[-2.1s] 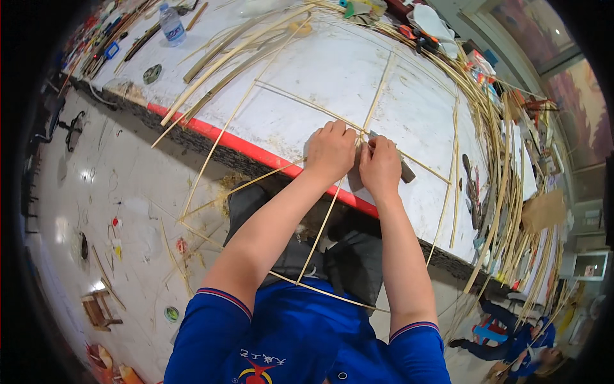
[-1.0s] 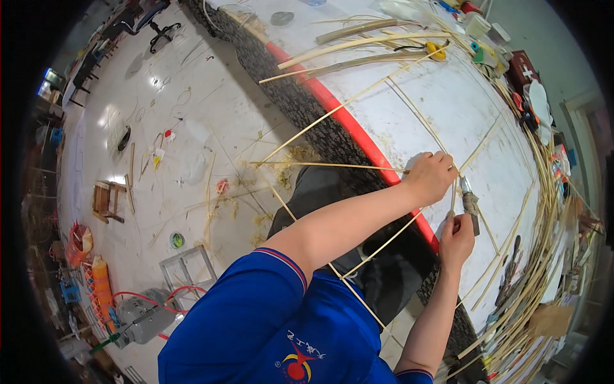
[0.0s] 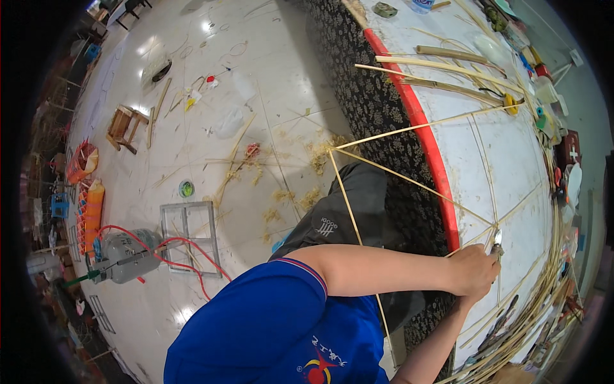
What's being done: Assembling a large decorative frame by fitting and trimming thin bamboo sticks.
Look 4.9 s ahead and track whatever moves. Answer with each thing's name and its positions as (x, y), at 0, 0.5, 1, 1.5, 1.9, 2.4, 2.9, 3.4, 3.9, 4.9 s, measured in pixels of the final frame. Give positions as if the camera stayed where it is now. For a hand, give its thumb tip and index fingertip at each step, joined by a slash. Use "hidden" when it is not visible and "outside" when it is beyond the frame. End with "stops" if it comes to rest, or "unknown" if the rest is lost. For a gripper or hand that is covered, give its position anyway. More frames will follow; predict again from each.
thin bamboo stick: (422, 186) (422, 186) (415, 182) (414, 178) (416, 180) (414, 180) (413, 180) (401, 163) (405, 170) (413, 185)
thin bamboo stick: (477, 256) (477, 257) (478, 258) (478, 258) (478, 258) (477, 258) (478, 257) (481, 254) (434, 301) (478, 255)
left hand: (486, 280)/(487, 270) (482, 261)/(473, 254) (488, 222)/(488, 215) (486, 219)/(488, 216) (487, 218)/(490, 218) (486, 217)/(489, 217) (486, 217)/(489, 217) (484, 208)/(487, 207) (484, 201)/(486, 197) (486, 223)/(488, 223)
right hand: (480, 266)/(481, 258) (476, 260)/(473, 265) (473, 259)/(474, 265) (474, 260)/(475, 265) (474, 260)/(475, 265) (473, 258)/(474, 264) (474, 258)/(475, 264) (472, 253)/(474, 255) (472, 244)/(474, 241) (475, 261)/(476, 265)

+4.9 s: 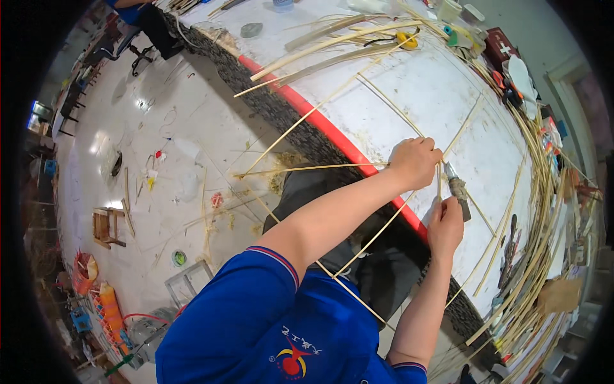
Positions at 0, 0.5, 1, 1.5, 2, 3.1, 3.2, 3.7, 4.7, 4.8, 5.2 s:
knife with wrapped handle: (459, 190) (459, 190) (457, 187) (462, 185) (409, 196) (412, 209) (413, 209) (421, 206) (415, 213) (416, 214) (420, 214)
thin bamboo stick: (341, 166) (347, 163) (346, 162) (331, 193) (302, 209) (315, 223) (317, 224) (323, 221) (314, 224) stops
thin bamboo stick: (439, 197) (481, 222) (488, 238) stops
left hand: (431, 163)/(433, 161) (429, 160)/(429, 158) (432, 158)/(429, 155) (417, 172)/(413, 168) (393, 177)/(394, 176) (401, 200)/(400, 194) (404, 201)/(401, 196) (414, 195)/(402, 195) (405, 209)/(405, 198) (407, 208)/(404, 199) (414, 205)/(403, 202)
right hand: (440, 204)/(443, 208) (475, 208)/(480, 209) (456, 193)/(464, 190) (459, 188)/(468, 178) (402, 200)/(412, 183) (402, 209)/(414, 198) (403, 211)/(416, 200) (409, 207)/(421, 198) (403, 216)/(417, 204) (404, 215)/(417, 204) (409, 214)/(422, 205)

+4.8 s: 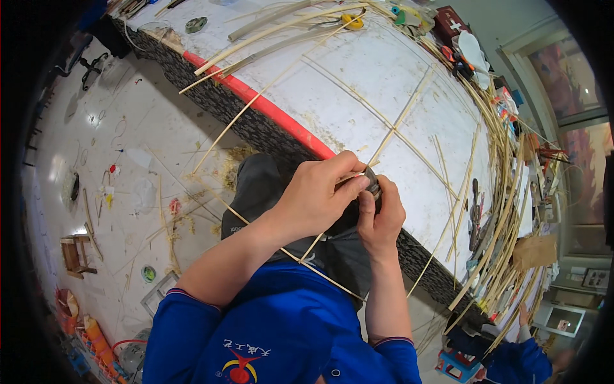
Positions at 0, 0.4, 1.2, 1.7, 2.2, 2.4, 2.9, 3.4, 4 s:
knife with wrapped handle: (373, 187) (377, 187) (413, 173) (380, 194) (369, 196) (370, 196) (373, 199) (414, 199) (401, 200)
thin bamboo stick: (272, 211) (270, 212) (276, 206) (275, 213) (259, 227) (265, 219) (270, 216) (272, 214) (269, 203)
left hand: (363, 182)/(359, 173) (370, 178)/(359, 176) (369, 181)/(358, 179) (357, 188)/(361, 179) (355, 189)/(360, 179) (360, 191)/(363, 180) (365, 193)/(357, 189) (366, 196)/(358, 193) (358, 202)/(362, 198)
right hand: (361, 190)/(373, 178) (366, 188)/(379, 178) (408, 175)/(410, 170) (371, 198)/(380, 179) (360, 200)/(371, 182) (359, 200)/(370, 183) (360, 199)/(373, 187) (403, 190)/(401, 184) (379, 193)/(376, 196)

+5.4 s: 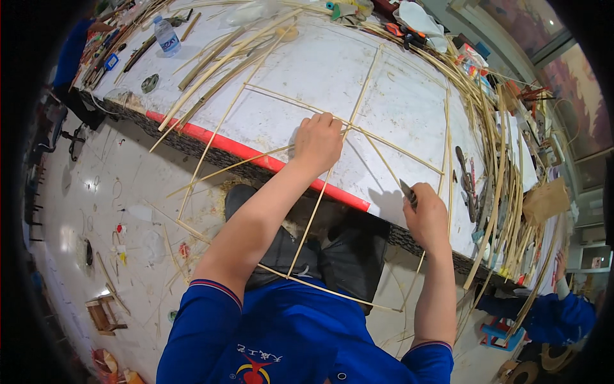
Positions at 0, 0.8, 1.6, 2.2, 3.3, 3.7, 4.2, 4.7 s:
knife with wrapped handle: (413, 197) (379, 211) (348, 205) (332, 211) (335, 212) stops
thin bamboo stick: (401, 189) (240, 214) (224, 268) (235, 263) (236, 262) (240, 259) (241, 259) (236, 267)
left hand: (339, 133)/(337, 131) (95, 104)/(112, 78) (302, 203)/(301, 198) (316, 207)/(314, 203) (322, 213)/(321, 204) (326, 213)/(324, 208) (325, 213)/(319, 212) (317, 211)/(322, 203)
right hand: (407, 203)/(415, 196) (369, 214)/(367, 192) (333, 207)/(334, 191) (327, 221)/(330, 195) (327, 221)/(331, 200) (331, 218)/(338, 200) (395, 185)/(398, 181) (329, 222)/(336, 203)

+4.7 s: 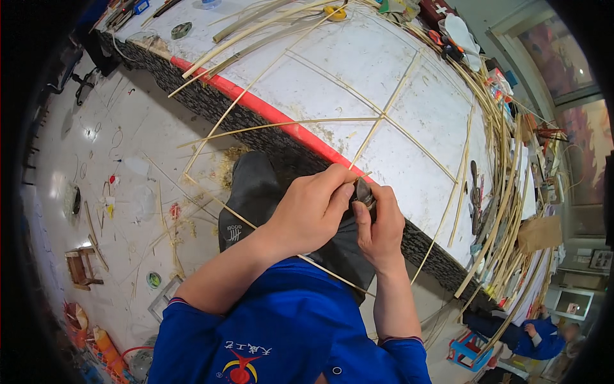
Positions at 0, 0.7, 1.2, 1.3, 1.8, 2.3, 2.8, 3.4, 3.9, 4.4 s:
knife with wrapped handle: (365, 196) (364, 198) (369, 198) (371, 198) (394, 209) (390, 214) (350, 206) (349, 203) (381, 192) (376, 209)
thin bamboo stick: (257, 232) (255, 234) (263, 226) (263, 226) (260, 236) (253, 248) (251, 243) (247, 240) (245, 241) (254, 225)
left hand: (349, 188)/(355, 181) (355, 198)/(353, 188) (359, 196)/(350, 193) (360, 196)/(350, 196) (352, 207)/(351, 204) (349, 217)/(345, 218) (335, 200)/(341, 190) (338, 202)/(337, 193) (339, 208)/(333, 209) (332, 207)/(341, 196)
right hand: (353, 203)/(365, 185) (354, 205)/(366, 189) (358, 204)/(369, 189) (361, 202)/(373, 188) (371, 202)/(372, 193) (365, 208)/(365, 205) (344, 218)/(352, 190) (341, 211)/(353, 187) (371, 194)/(381, 176) (352, 206)/(350, 202)

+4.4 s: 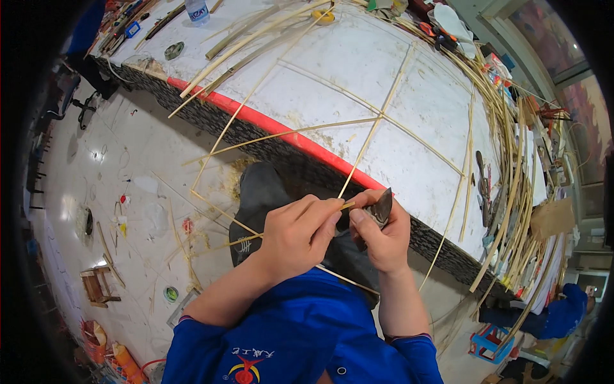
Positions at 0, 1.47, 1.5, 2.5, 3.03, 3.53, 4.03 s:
knife with wrapped handle: (379, 211) (444, 117) stops
thin bamboo stick: (277, 134) (277, 134) (277, 134) (284, 135) (285, 134) (286, 144) (285, 146)
thin bamboo stick: (259, 236) (452, 135) (453, 139) (402, 190) stops
left hand: (334, 213)/(341, 202) (446, 53)/(435, 64) (438, 62)/(426, 72) (366, 117)/(364, 117) (367, 117)/(370, 115) stops
right hand: (353, 211)/(352, 206) (453, 157)/(446, 152) (456, 164)/(450, 160) (404, 203)/(408, 197) (402, 206)/(405, 202) stops

